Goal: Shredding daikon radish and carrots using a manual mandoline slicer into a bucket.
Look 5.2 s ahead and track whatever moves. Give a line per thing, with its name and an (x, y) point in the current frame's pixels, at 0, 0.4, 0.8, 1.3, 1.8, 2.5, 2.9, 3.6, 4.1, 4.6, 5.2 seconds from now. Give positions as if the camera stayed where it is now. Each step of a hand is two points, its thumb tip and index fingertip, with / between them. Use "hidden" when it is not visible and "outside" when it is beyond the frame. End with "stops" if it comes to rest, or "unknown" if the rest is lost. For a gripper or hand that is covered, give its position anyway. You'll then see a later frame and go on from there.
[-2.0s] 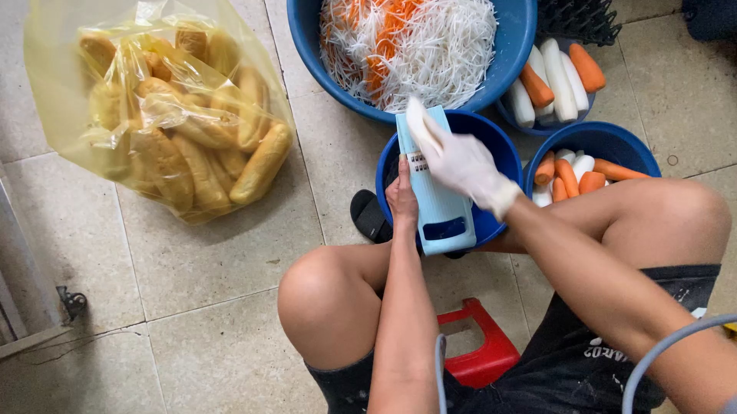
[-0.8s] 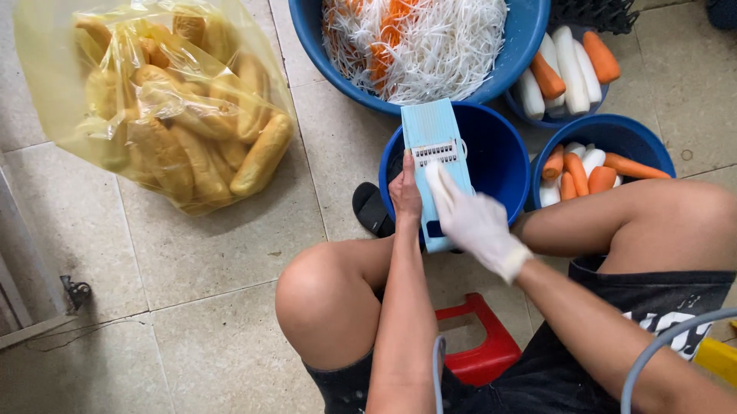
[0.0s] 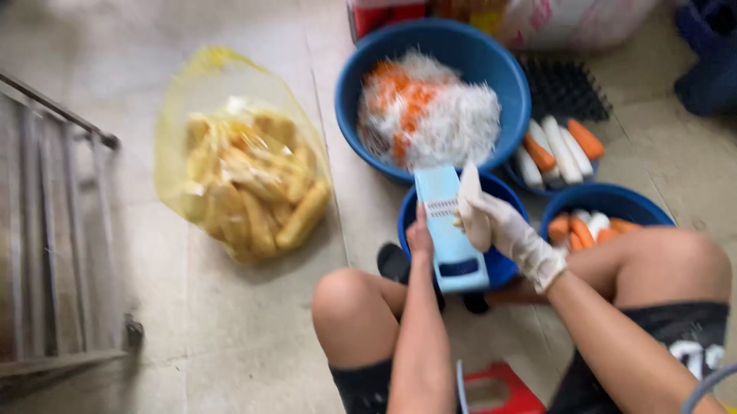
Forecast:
small peeled daikon piece: (471, 198) (466, 197) (462, 245) (458, 237) (451, 230) (450, 242) (455, 241) (433, 171) (431, 167) (436, 187) (431, 160)
right hand: (469, 197)/(458, 203) (456, 192)/(459, 193) (468, 263)/(477, 232) (452, 242)/(460, 220) (448, 241)/(456, 213) (448, 243)/(447, 216) (454, 245)/(455, 217) (430, 176)/(434, 156) (429, 172)/(434, 156) (435, 196)/(438, 170) (430, 171)/(431, 153)

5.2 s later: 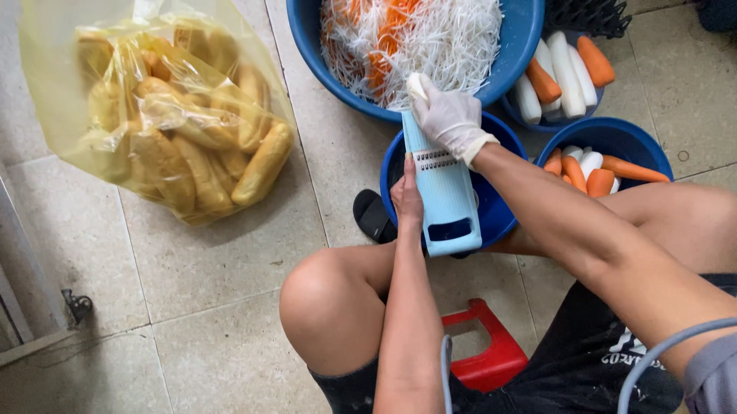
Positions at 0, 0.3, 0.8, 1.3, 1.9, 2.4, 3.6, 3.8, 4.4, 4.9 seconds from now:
small peeled daikon piece: (418, 94) (441, 215) (446, 213) (444, 217) (445, 198) (426, 100) (445, 200) (431, 140) (436, 155) (440, 174)
right hand: (417, 110)/(418, 83) (443, 223)/(439, 194) (447, 220)/(437, 190) (445, 231)/(443, 199) (445, 213)/(445, 184) (422, 99)/(423, 85) (442, 212)/(445, 190) (427, 139)/(427, 126) (434, 157)/(442, 157) (440, 178)/(450, 181)

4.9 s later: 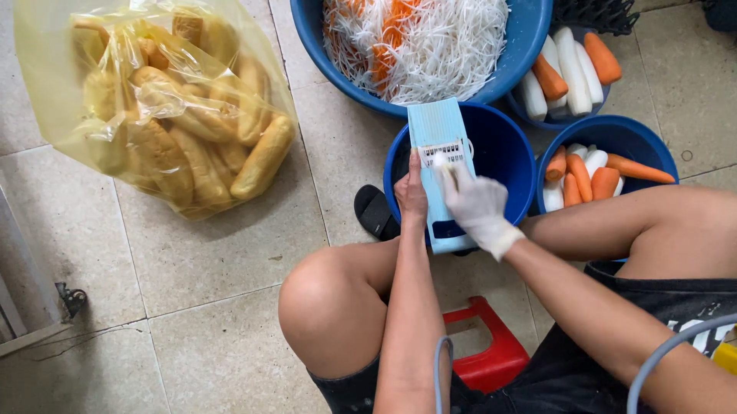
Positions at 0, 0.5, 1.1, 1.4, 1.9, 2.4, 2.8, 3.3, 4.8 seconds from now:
small peeled daikon piece: (442, 171) (444, 172) (443, 173) (439, 149) (442, 114) (452, 187) (432, 114) (434, 122) (459, 190)
right hand: (443, 175)/(452, 179) (440, 166)/(451, 172) (443, 167)/(453, 173) (435, 140)/(450, 146) (435, 102)/(445, 103) (453, 194)/(464, 189) (427, 103)/(440, 110) (429, 113)/(444, 120) (452, 189)/(460, 190)

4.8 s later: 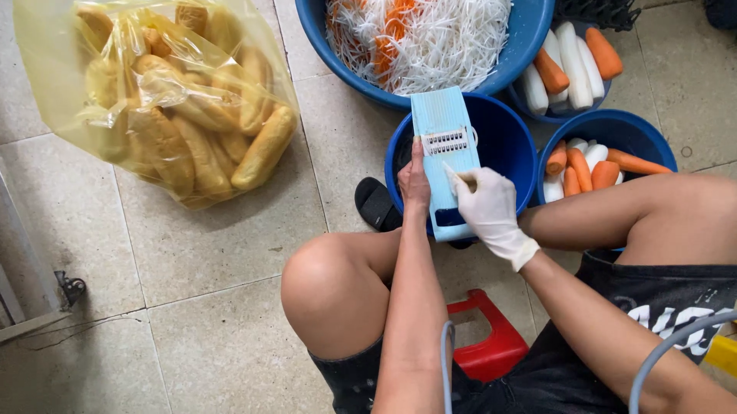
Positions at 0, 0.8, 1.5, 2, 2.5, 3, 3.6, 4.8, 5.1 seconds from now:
light blue mandoline slicer: (448, 163) (449, 165) (447, 164) (452, 168) (497, 128) (535, 42) (507, 98) (527, 154) (529, 150)
small peeled daikon piece: (455, 177) (434, 125) (453, 162) (514, 112) (522, 178) (523, 163) (526, 146) hidden hidden
left hand: (416, 142)/(437, 153) (417, 143)/(432, 154) (416, 142)/(434, 153) (419, 142)/(441, 144) (437, 121)/(470, 133) (436, 143)/(441, 151) (472, 142)/(465, 139) (471, 133)/(463, 125) (464, 141)/(456, 134)
right hand: (448, 175)/(456, 177) (434, 120)/(436, 122) (451, 165)/(447, 157) (506, 114)/(506, 106) (526, 154)/(514, 147) (564, 68)/(550, 51) (543, 114)/(522, 111) (552, 186)/(560, 154) (550, 180)/(560, 150)

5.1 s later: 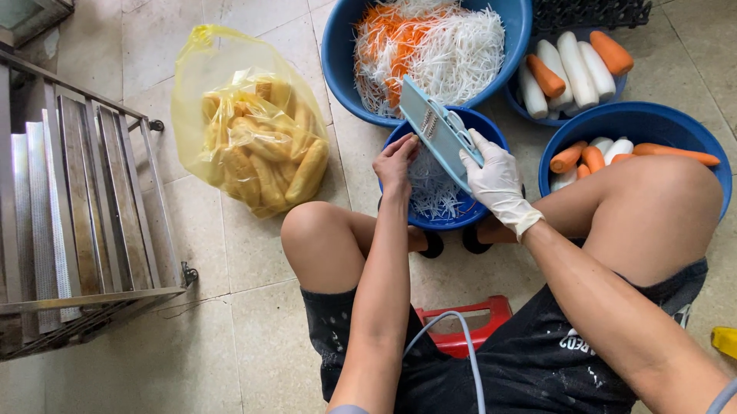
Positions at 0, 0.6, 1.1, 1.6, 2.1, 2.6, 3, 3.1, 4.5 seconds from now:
light blue mandoline slicer: (440, 133) (439, 135) (430, 131) (420, 165) (431, 165) (437, 159) (434, 160) (425, 154) (419, 168)
small peeled daikon piece: hidden hidden (459, 166) (557, 28) hidden hidden hidden hidden hidden
large peeled daikon radish: hidden hidden hidden hidden (641, 193) (638, 200) (639, 192) (634, 181) (405, 177)
left hand: (413, 138)/(411, 134) (416, 137)/(412, 133) (405, 133)/(417, 145) (415, 153)/(415, 154) (436, 158)/(431, 156) (441, 149)/(437, 148) (427, 144)/(437, 143) (402, 135)/(434, 135) (387, 157)/(409, 155)
right hand: (460, 154)/(470, 130) (458, 152)/(466, 129) (458, 139)/(454, 132) (548, 46)/(548, 27) (646, 172)/(656, 167) (641, 194)/(633, 203) (645, 190)/(626, 194) (638, 171)/(612, 173) (415, 197)/(421, 164)

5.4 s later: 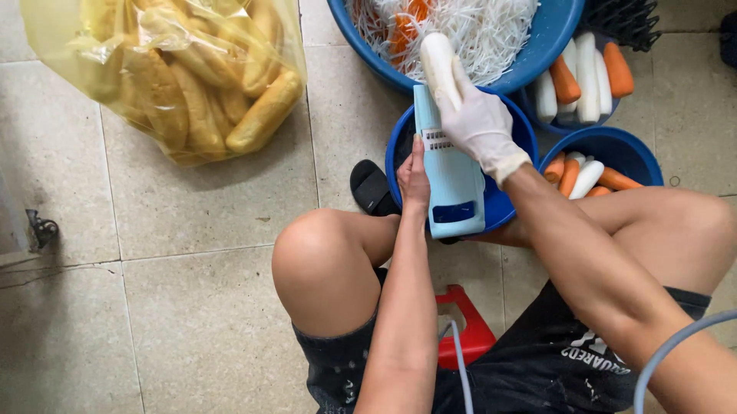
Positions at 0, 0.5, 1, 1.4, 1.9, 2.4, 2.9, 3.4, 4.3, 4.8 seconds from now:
large peeled daikon radish: (441, 74) (444, 78) (452, 115) (442, 66) (448, 86) (455, 105) (454, 134) (463, 153) (454, 115) (460, 134)
right hand: (442, 99)/(462, 58) (449, 113)/(458, 73) (458, 143)/(467, 98) (446, 90)/(457, 53) (453, 107)/(463, 66) (458, 135)/(458, 96) (464, 169)/(460, 129) (474, 192)/(463, 161) (461, 147)/(459, 107) (466, 170)/(458, 137)

